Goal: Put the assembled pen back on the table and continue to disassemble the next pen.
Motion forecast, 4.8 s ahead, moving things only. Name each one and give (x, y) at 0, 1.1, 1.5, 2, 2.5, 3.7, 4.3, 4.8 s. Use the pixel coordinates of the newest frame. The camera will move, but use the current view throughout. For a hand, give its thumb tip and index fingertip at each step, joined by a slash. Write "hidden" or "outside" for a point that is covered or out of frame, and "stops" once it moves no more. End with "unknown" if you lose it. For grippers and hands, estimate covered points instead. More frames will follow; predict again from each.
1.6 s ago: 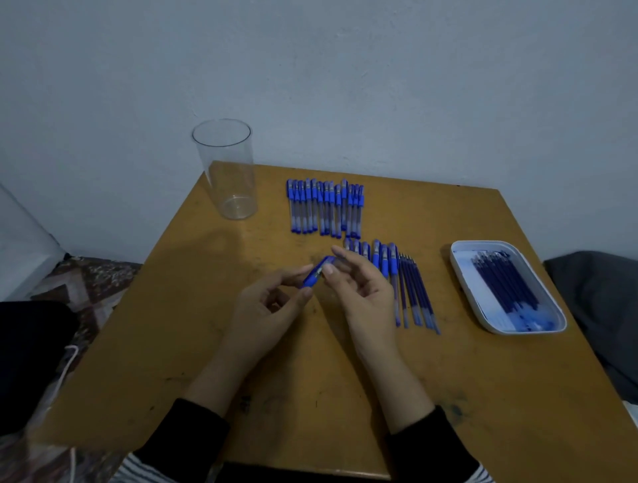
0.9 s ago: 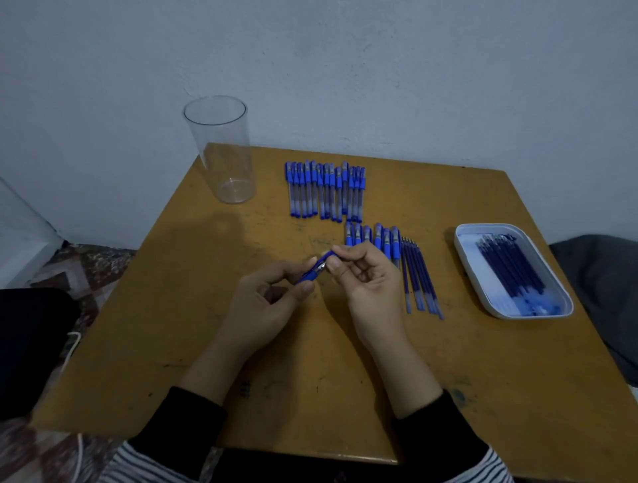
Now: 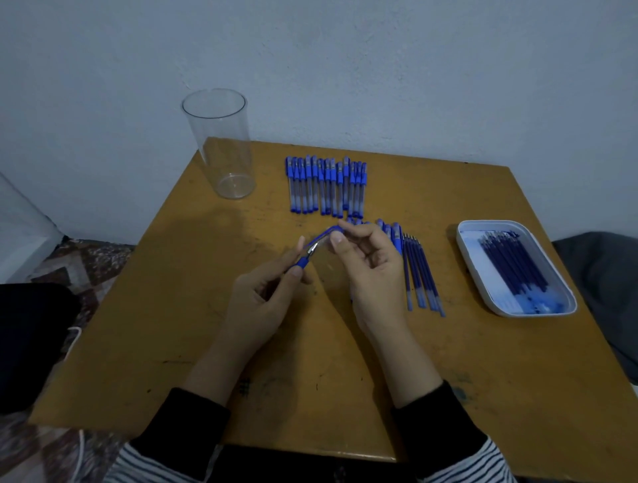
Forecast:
blue gel pen with clear barrel: (293, 269) (255, 273) (263, 278) (266, 281) (266, 282) (265, 284) (263, 281) (258, 280)
pen cap with blue clip: (326, 235) (299, 267) (292, 267) stops
silver pen tip cone: (311, 251) (287, 255) (297, 266) (299, 270) (296, 272) (297, 272) (319, 254) (300, 285)
left hand: (297, 269)/(300, 238) (267, 271)/(268, 252) (274, 279)/(279, 260) (274, 282)/(282, 265) (279, 282)/(280, 263) (278, 282)/(281, 262) (274, 279)/(276, 260) (268, 277)/(269, 260)
right hand: (335, 239)/(338, 229) (301, 269)/(301, 258) (312, 261)/(307, 246) (303, 276)/(295, 258) (300, 272)/(296, 269) (301, 272)/(301, 267) (323, 259)/(322, 248) (303, 288)/(296, 284)

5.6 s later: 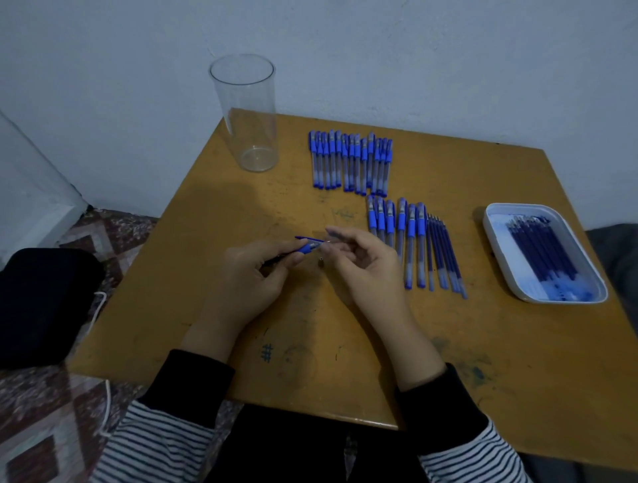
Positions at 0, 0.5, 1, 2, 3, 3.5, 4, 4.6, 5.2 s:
blue gel pen with clear barrel: (285, 256) (282, 253) (296, 246) (412, 257) (437, 265) stops
blue ink refill: (323, 242) (332, 233) (364, 225) (454, 261) stops
blue ink refill: hidden hidden hidden hidden (505, 251) (508, 253) (513, 252) (511, 234) (499, 236)
left hand: (297, 254)/(301, 237) (295, 249)/(299, 233) (307, 244)/(309, 227) (424, 255)/(430, 235) (449, 263)/(455, 244) (448, 270)/(454, 248) (447, 268)/(454, 248) (445, 266)/(449, 244) (446, 265)/(449, 242)
right hand: (325, 248)/(328, 229) (366, 222)/(384, 208) (408, 219)/(412, 205) (462, 238)/(451, 226) (524, 247)/(515, 239) (515, 262)/(507, 253) (527, 262)/(509, 252) (503, 244)/(511, 230) (495, 242)/(501, 228)

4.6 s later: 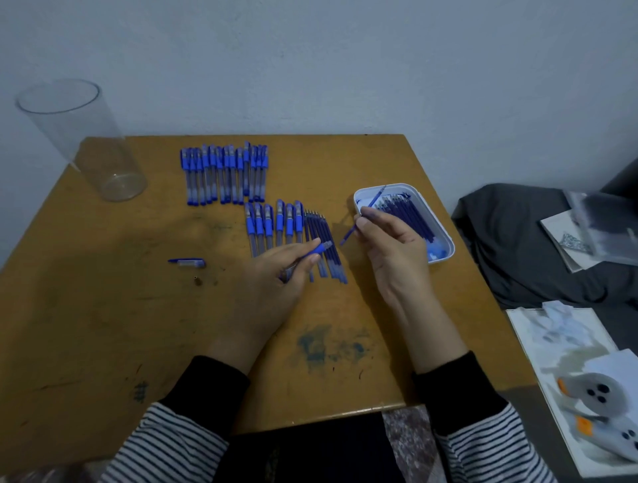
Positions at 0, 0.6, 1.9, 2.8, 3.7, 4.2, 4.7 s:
blue gel pen with clear barrel: (304, 258) (303, 258) (296, 256) (214, 275) (143, 290) (147, 291) (154, 295)
silver pen tip cone: (198, 281) (198, 281) (198, 281) hidden (197, 279) (196, 261) (185, 273)
blue ink refill: (363, 215) (356, 218) (332, 229) (248, 251) (176, 262) (181, 265) hidden
left hand: (313, 256)/(313, 235) (313, 255)/(311, 234) (306, 251)/(304, 228) (222, 270)/(220, 253) (153, 286)/(149, 265) (155, 287)/(154, 269) (162, 292)/(161, 273)
right hand: (358, 225)/(362, 211) (352, 224)/(356, 211) (336, 237)/(337, 220) (276, 253)/(270, 231) (192, 282)/(193, 272) (199, 265)/(198, 251) (192, 276)/(183, 266)

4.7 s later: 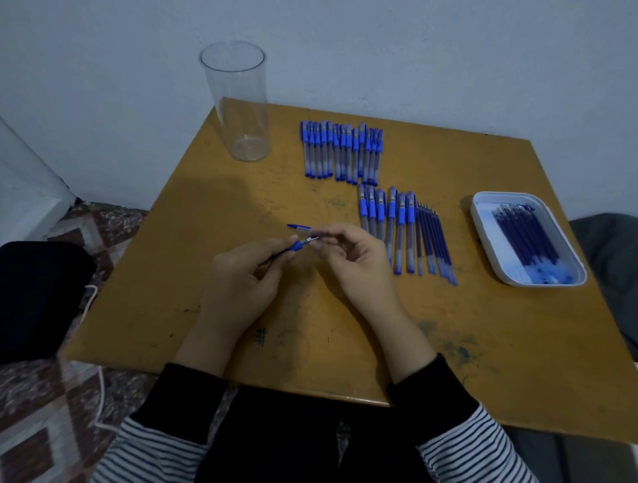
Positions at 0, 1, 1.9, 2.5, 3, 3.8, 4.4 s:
blue gel pen with clear barrel: (281, 254) (284, 258) (280, 249) (265, 243) (267, 244) (275, 247) (277, 242)
silver pen tip cone: (310, 240) (314, 245) (306, 236) (288, 225) (290, 227) (295, 232) (298, 224)
left hand: (287, 252)/(291, 236) (291, 257)/(293, 240) (284, 249)/(286, 234) (271, 242)/(271, 224) (273, 244)/(274, 228) (274, 247)/(278, 230) (280, 238)/(281, 219)
right hand: (317, 245)/(312, 233) (314, 245)/(312, 232) (321, 232)/(315, 226) (312, 232)/(311, 224) (319, 223)/(315, 211) (308, 232)/(313, 229) (311, 225)/(314, 219)

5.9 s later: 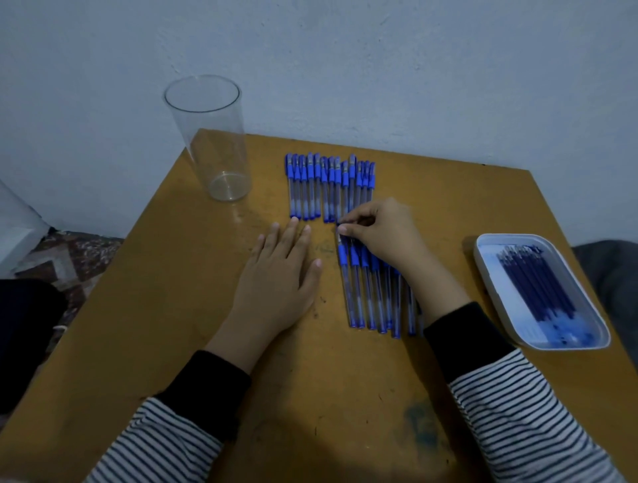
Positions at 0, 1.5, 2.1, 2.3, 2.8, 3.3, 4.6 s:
blue gel pen with clear barrel: (371, 186) (377, 194) (380, 192) (346, 216) (296, 264) (281, 302) (245, 289)
pen cap with blue clip: (372, 169) (372, 169) (369, 162) (332, 174) (287, 206) (305, 278) (289, 258)
left hand: (319, 255)/(306, 218) (325, 205)/(317, 177) (321, 204)/(319, 178) (320, 212)/(315, 182) (289, 242)/(281, 207) (286, 310)/(287, 285) (252, 287)/(248, 251)
right hand: (339, 223)/(339, 221) (376, 201)/(375, 190) (386, 206)/(382, 192) (357, 240)/(352, 218) (306, 302)/(303, 272) (299, 283)/(303, 262) (295, 263)/(296, 247)

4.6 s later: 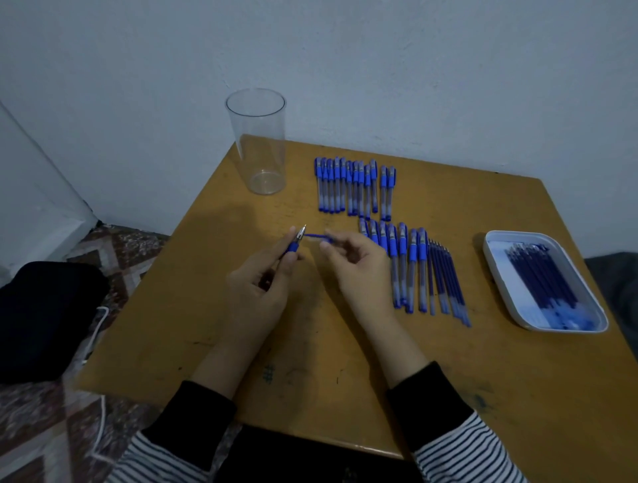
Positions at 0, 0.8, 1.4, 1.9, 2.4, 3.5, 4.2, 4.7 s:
blue gel pen with clear barrel: (284, 259) (283, 263) (291, 274) (292, 274) (289, 273) (276, 267) stops
pen cap with blue clip: (320, 237) (317, 258) (310, 258) stops
silver pen tip cone: (301, 232) (311, 249) (317, 265) (320, 265) (319, 265) (322, 270) (316, 277) (314, 278)
left hand: (291, 256)/(288, 228) (291, 259)/(291, 241) (298, 271)/(303, 258) (298, 271)/(303, 257) (296, 270)/(303, 257) (282, 261)/(286, 247) (284, 263)/(288, 250) (286, 266)/(291, 252)
right hand: (325, 243)/(325, 230) (320, 259)/(322, 240) (323, 267)/(318, 255) (322, 265)/(317, 261) (317, 271)/(318, 259) (325, 273)/(319, 263) (317, 280)/(313, 273) (316, 282)/(313, 265)

